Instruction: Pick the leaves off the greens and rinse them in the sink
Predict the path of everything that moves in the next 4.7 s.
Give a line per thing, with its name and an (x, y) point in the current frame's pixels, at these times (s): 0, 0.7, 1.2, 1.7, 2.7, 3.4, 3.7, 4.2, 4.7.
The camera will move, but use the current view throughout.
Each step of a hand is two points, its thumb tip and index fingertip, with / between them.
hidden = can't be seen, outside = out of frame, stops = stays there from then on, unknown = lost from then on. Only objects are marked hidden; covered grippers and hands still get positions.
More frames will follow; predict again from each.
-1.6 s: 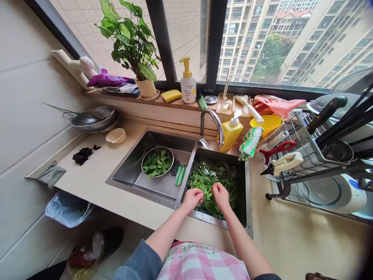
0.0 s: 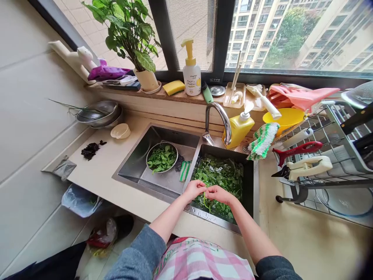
bunch of leafy greens: (206, 196) (203, 191) (204, 187) (206, 186) hidden (214, 192) (208, 197) (203, 193) (189, 198)
left hand: (208, 189)/(205, 187) (204, 181)/(200, 182) (203, 181)/(199, 182) (196, 179)/(193, 181) (194, 187)/(194, 185) (181, 190)/(184, 190) (183, 186)/(185, 189) (188, 201)/(189, 201) (185, 185)/(186, 188)
right hand: (205, 196)/(209, 199) (207, 190)/(208, 193) (208, 190)/(209, 193) (213, 181)/(213, 186) unknown

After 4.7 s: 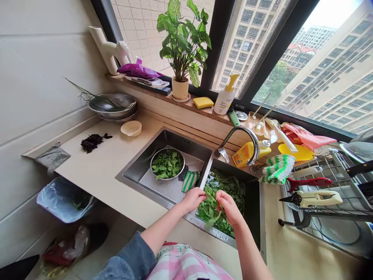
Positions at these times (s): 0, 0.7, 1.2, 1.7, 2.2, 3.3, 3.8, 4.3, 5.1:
bunch of leafy greens: (213, 212) (234, 213) (223, 212) (170, 177) (165, 166) hidden hidden hidden hidden
left hand: (206, 198)/(207, 202) (210, 198)/(212, 202) (210, 213)/(210, 215) (169, 173)/(170, 176) (163, 161)/(165, 163) unknown
right hand: (216, 197)/(218, 201) (235, 200)/(234, 203) (226, 201)/(227, 204) (171, 170)/(172, 172) (167, 162)/(166, 163) (168, 167)/(168, 165) (210, 204)/(211, 202) (207, 206)/(208, 205) (223, 209)/(218, 204)

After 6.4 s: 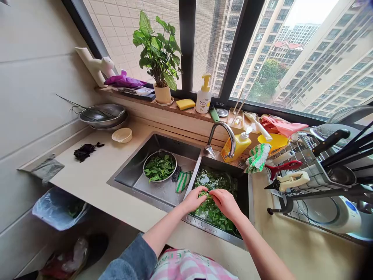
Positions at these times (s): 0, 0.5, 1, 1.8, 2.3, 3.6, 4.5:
leafy green sprigs: (206, 196) (208, 202) (208, 201) (197, 192) (200, 195) (203, 198) (201, 194)
thin green stem with leaves: hidden hidden hidden hidden hidden (220, 193) (212, 198)
left hand: (206, 197)/(209, 193) (212, 199)/(211, 203) (212, 191)/(210, 201) (196, 186)/(197, 189) (202, 190)/(200, 191) (208, 207)/(207, 204) (200, 187)/(199, 189)
right hand: (213, 196)/(209, 195) (212, 199)/(209, 199) (212, 195)/(211, 198) (202, 201)/(206, 204) (205, 194)/(203, 197) (226, 195)/(226, 198) (211, 193)/(209, 197)

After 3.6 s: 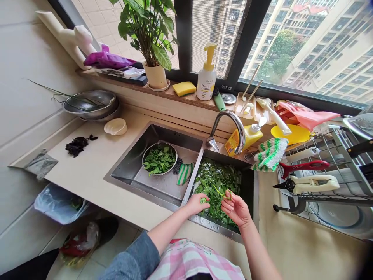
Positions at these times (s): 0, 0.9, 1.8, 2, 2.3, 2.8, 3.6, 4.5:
leafy green sprigs: (205, 201) (203, 198) (157, 161) hidden hidden hidden hidden hidden
thin green stem with leaves: (224, 194) (215, 197) (213, 194) (210, 201) (210, 202) (209, 206) hidden hidden
left hand: (210, 206)/(210, 201) (202, 187)/(201, 188) (196, 183)/(199, 176) (210, 205)/(213, 201) (212, 206)/(211, 204) (209, 208)/(209, 210) (166, 162)/(161, 158) (210, 195)/(208, 198)
right hand: (231, 196)/(231, 199) (214, 193)/(212, 195) (214, 191)/(213, 194) (215, 197)/(215, 199) (213, 200)/(213, 201) (212, 207)/(211, 212) (208, 182)/(208, 182) (211, 194)/(209, 192)

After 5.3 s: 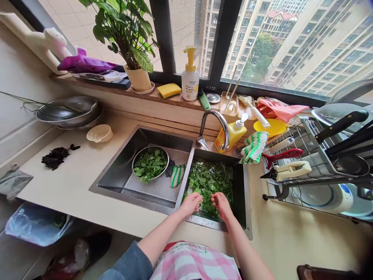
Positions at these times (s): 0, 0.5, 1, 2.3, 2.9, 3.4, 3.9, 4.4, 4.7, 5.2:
handful of long-stemmed greens: (203, 201) (200, 196) (206, 193) (194, 188) (194, 187) (190, 190) (193, 191) (187, 193) (191, 194) (155, 167)
left hand: (204, 195)/(201, 201) (200, 190)/(198, 193) (203, 191)/(205, 191) (196, 184)/(196, 184) (197, 182)/(196, 185) (190, 179)/(188, 181) (194, 184)/(193, 183) (188, 181)/(187, 182) (193, 186)/(191, 184) (160, 165)/(160, 165)

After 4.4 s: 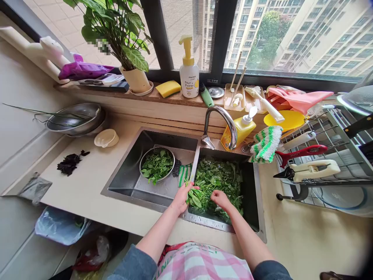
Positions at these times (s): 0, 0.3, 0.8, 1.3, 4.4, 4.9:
handful of long-stemmed greens: (194, 194) (198, 195) (160, 169) (147, 168) hidden hidden
left hand: (194, 183)/(193, 184) (199, 188)/(197, 186) (164, 168)/(165, 167) (132, 159)/(135, 157) unknown
right hand: (213, 198)/(213, 200) (208, 192)/(207, 195) (219, 191)/(221, 194) (197, 195)/(197, 193) (37, 223)/(34, 223) (186, 187)/(185, 186)

